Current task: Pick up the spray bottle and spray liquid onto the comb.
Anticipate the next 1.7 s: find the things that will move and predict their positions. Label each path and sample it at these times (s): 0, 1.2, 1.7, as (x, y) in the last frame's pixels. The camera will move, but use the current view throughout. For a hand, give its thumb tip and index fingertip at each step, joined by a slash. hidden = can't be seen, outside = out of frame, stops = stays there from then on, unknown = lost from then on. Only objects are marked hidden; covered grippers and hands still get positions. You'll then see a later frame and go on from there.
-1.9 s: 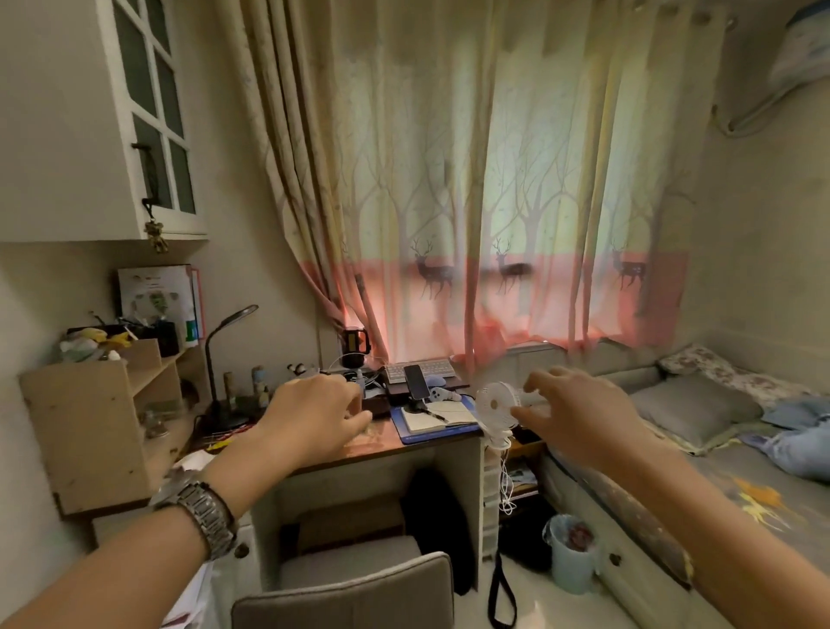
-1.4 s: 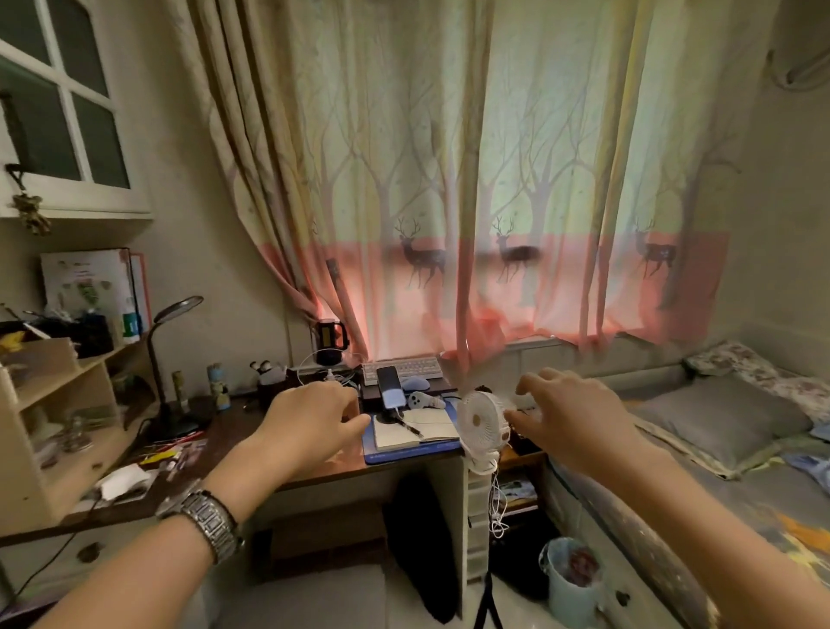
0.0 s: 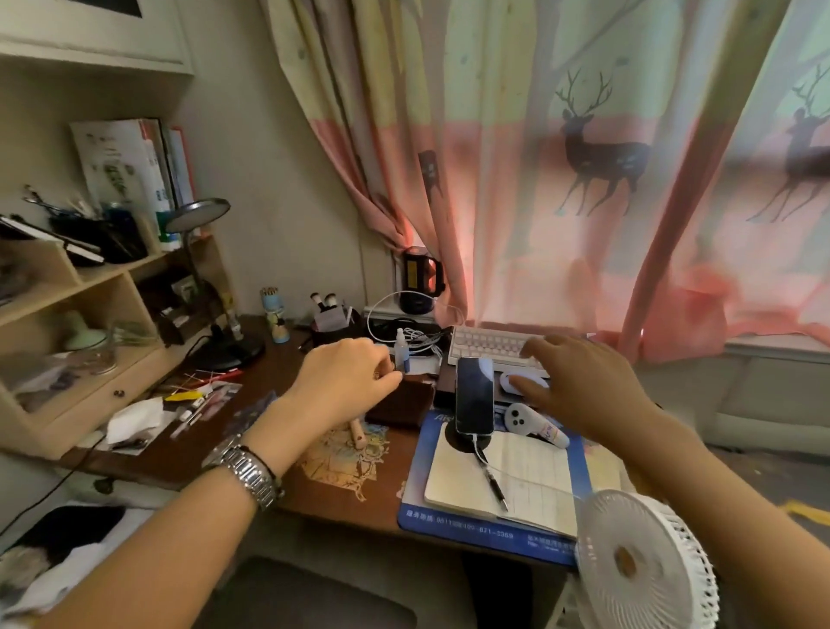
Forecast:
left hand: (406, 363)/(390, 366) (379, 293)/(373, 296) (358, 304)/(355, 308)
right hand: (503, 366)/(513, 342) (404, 290)/(414, 284) (378, 308)/(388, 303)

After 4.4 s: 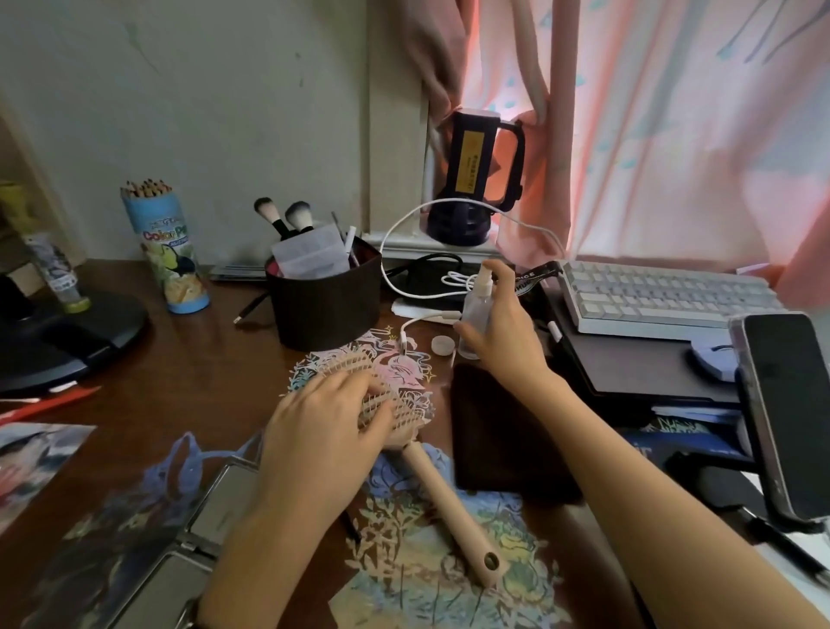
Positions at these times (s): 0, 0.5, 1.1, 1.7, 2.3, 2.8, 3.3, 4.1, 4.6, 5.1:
small clear spray bottle: (476, 315) (479, 306) (575, 375) (605, 538) (596, 584) (588, 574) (503, 535) (395, 490) (375, 489) (348, 490)
folding compact mirror: (198, 547) (198, 547) (198, 547) (198, 547) (198, 547) (198, 547) (232, 524) (225, 538) (199, 531) (114, 543)
left hand: (395, 391)/(389, 375) (389, 384)/(382, 375) (387, 395)/(375, 395) (365, 615)/(357, 601) outside/(371, 617) outside/(370, 610) (263, 607)/(257, 555) (233, 608)/(168, 552) (202, 600)/(123, 547) (115, 601)/(54, 539)
right hand: (460, 311)/(484, 265) (469, 297)/(480, 248) (543, 388)/(547, 308) (565, 558)/(567, 486) (566, 600)/(566, 544) (565, 597)/(563, 539) (455, 577)/(462, 474) (365, 511)/(355, 446) (345, 512)/(331, 449) (314, 509)/(304, 450)

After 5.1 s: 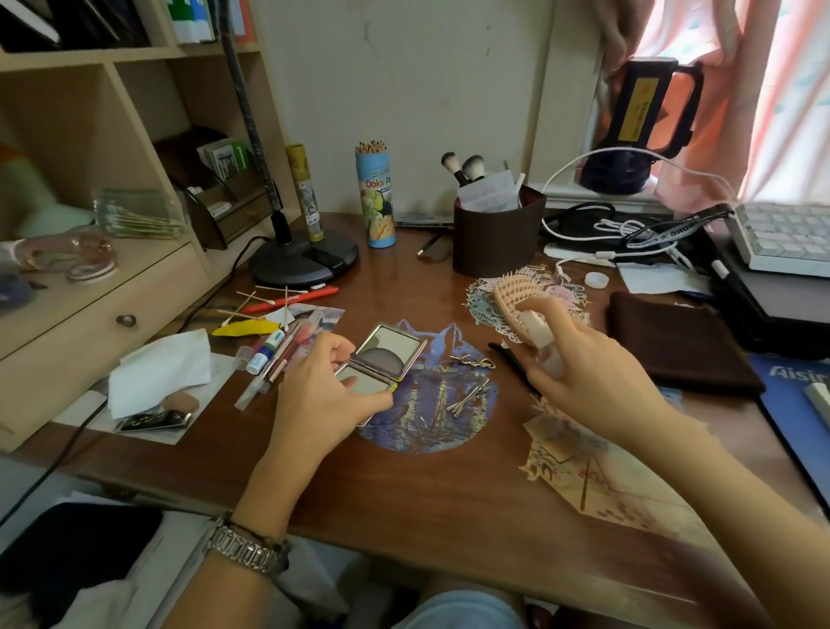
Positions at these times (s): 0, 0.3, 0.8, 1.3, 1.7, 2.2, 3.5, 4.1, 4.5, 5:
small clear spray bottle: (546, 345) (538, 343) (574, 339) (633, 379) (626, 400) (617, 403) (703, 293) (669, 243) (647, 248) (644, 250)
folding compact mirror: (372, 374) (378, 374) (380, 373) (386, 362) (381, 369) (382, 369) (371, 374) stops
left hand: (390, 395)/(356, 353) (396, 397)/(365, 354) (407, 386)/(372, 342) (437, 400)/(422, 371) (425, 416)/(414, 389) (422, 418)/(413, 392) (596, 283)/(589, 269) (586, 292)/(576, 276) (575, 290)/(568, 276) (577, 291)/(568, 277)
right hand: (521, 354)/(520, 310) (517, 353)/(512, 308) (547, 350)/(542, 299) (599, 387)/(595, 336) (596, 408)/(593, 366) (595, 413)/(580, 360) (679, 276)/(702, 216) (656, 239)/(684, 189) (639, 237)/(659, 200) (628, 245)/(665, 189)

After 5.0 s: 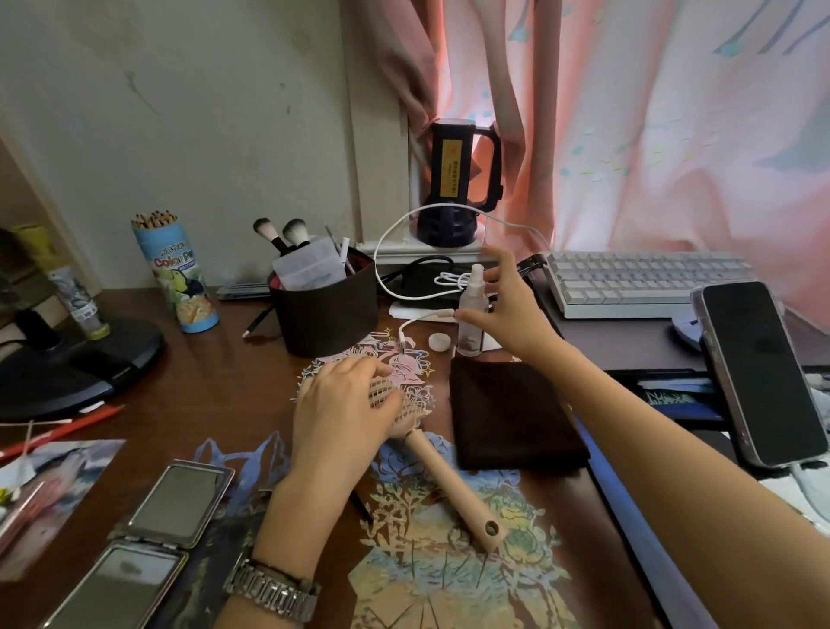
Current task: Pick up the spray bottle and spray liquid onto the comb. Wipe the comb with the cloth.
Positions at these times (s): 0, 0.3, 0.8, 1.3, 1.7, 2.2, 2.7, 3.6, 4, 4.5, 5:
beige vented hairbrush comb: (409, 431) (409, 431) (409, 431) (401, 426) (401, 426) (348, 411) (334, 399) (371, 403) (370, 401) (370, 400) (386, 410)
dark brown folded cloth: (514, 415) (514, 415) (514, 415) (514, 415) (514, 415) (501, 411) (505, 412) (494, 413) (493, 422) (482, 419) (454, 419)
left hand: (401, 379)/(392, 362) (392, 377)/(385, 363) (361, 396)/(355, 379) (386, 437)/(371, 373) (383, 432)/(362, 379) (339, 419)/(298, 381) (325, 407)/(272, 383) (366, 415)/(313, 379) (328, 405)/(284, 362) (321, 415)/(291, 362) (346, 420)/(317, 366)
right hand: (455, 311)/(478, 251) (486, 296)/(512, 235) (465, 435)/(468, 396) (455, 438)/(456, 409) (461, 443)/(458, 411) (462, 442)/(460, 411) (466, 471)/(464, 441) (458, 452)/(448, 433) (467, 423)/(457, 401) (450, 437)/(440, 399) (421, 424)/(413, 388)

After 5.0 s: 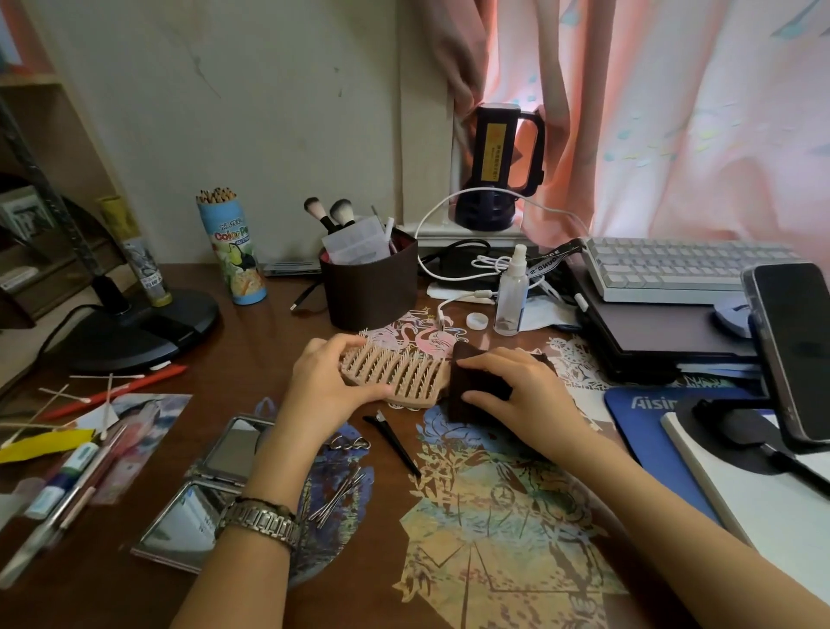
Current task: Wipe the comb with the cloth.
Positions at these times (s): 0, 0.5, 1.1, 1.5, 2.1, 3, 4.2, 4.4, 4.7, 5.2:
dark brown folded cloth: (497, 389) (513, 395) (477, 393) (475, 385) (516, 397) (568, 398) stops
left hand: (393, 386)/(366, 336) (384, 382)/(362, 339) (386, 382)/(362, 337) (385, 380)/(363, 336) (383, 378)/(361, 336) (377, 376)/(359, 335) (380, 348)/(346, 308) (382, 340)/(347, 311) (380, 348)/(349, 299) (385, 368)/(355, 323)
right hand: (464, 393)/(457, 359) (490, 405)/(480, 368) (452, 391)/(444, 363) (455, 393)/(445, 372) (497, 406)/(482, 373) (460, 384)/(465, 366) (446, 379)/(456, 362) (453, 394)/(457, 365) (449, 381)/(453, 364) (458, 383)/(454, 371)

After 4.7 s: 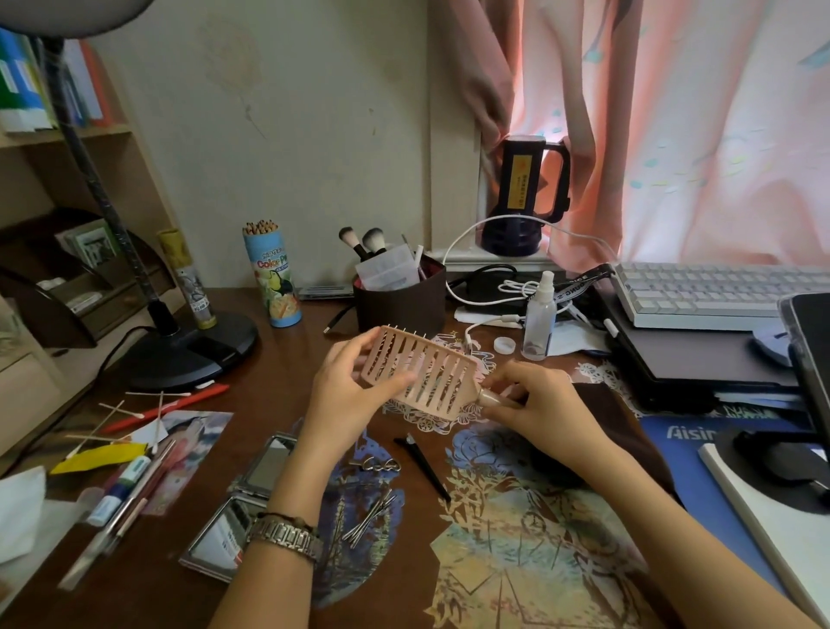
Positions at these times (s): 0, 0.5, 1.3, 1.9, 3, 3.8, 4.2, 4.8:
beige vented hairbrush comb: (459, 388) (465, 391) (468, 401) (469, 400) (469, 396) (460, 393) (470, 395) (478, 405)
dark brown folded cloth: (600, 428) (600, 428) (574, 432) (549, 424) (538, 424) (512, 415) (531, 422) (550, 431)
left hand: (411, 371)/(381, 324) (415, 391)/(386, 346) (419, 392)/(393, 360) (422, 396)/(394, 363) (422, 395)/(395, 364) (424, 394)/(398, 362) (425, 395)/(399, 364) (432, 405)/(402, 372)
right hand: (478, 405)/(482, 388) (486, 407)/(482, 395) (555, 434)/(541, 395) (520, 433)/(512, 396) (517, 431)/(499, 393) (495, 429)/(480, 409) (513, 428)/(495, 400) (517, 427)/(525, 407)

